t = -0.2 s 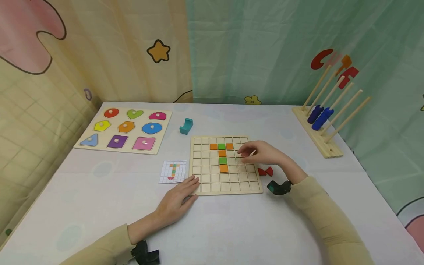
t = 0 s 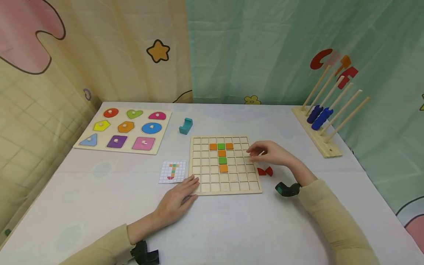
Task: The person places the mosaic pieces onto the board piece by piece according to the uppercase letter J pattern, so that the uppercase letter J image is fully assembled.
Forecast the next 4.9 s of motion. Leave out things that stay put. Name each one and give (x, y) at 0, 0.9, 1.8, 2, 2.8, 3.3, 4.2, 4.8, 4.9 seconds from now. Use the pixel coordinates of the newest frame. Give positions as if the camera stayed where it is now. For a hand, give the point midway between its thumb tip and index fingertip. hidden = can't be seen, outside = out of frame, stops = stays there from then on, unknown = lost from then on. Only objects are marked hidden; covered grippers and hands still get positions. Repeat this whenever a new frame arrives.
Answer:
red quarter-circle mosaic tile: (262, 172) (262, 172) (261, 170) (262, 170) (257, 167) (238, 168) (223, 176) stops
right hand: (248, 157) (256, 168) (260, 170) (261, 171) (256, 168) (237, 167) (222, 174) stops

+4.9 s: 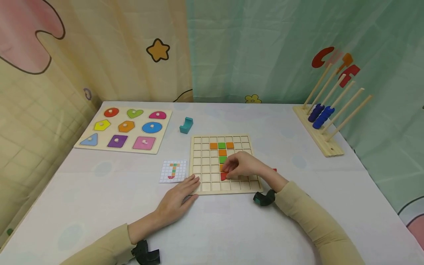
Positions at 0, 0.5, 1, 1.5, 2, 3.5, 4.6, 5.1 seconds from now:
red quarter-circle mosaic tile: (275, 170) (275, 170) (275, 170) (272, 173) (272, 172) (271, 173) (216, 173) (215, 176)
right hand: (224, 175) (250, 160) (270, 163) (272, 166) (274, 167) (269, 174) (215, 172) (214, 176)

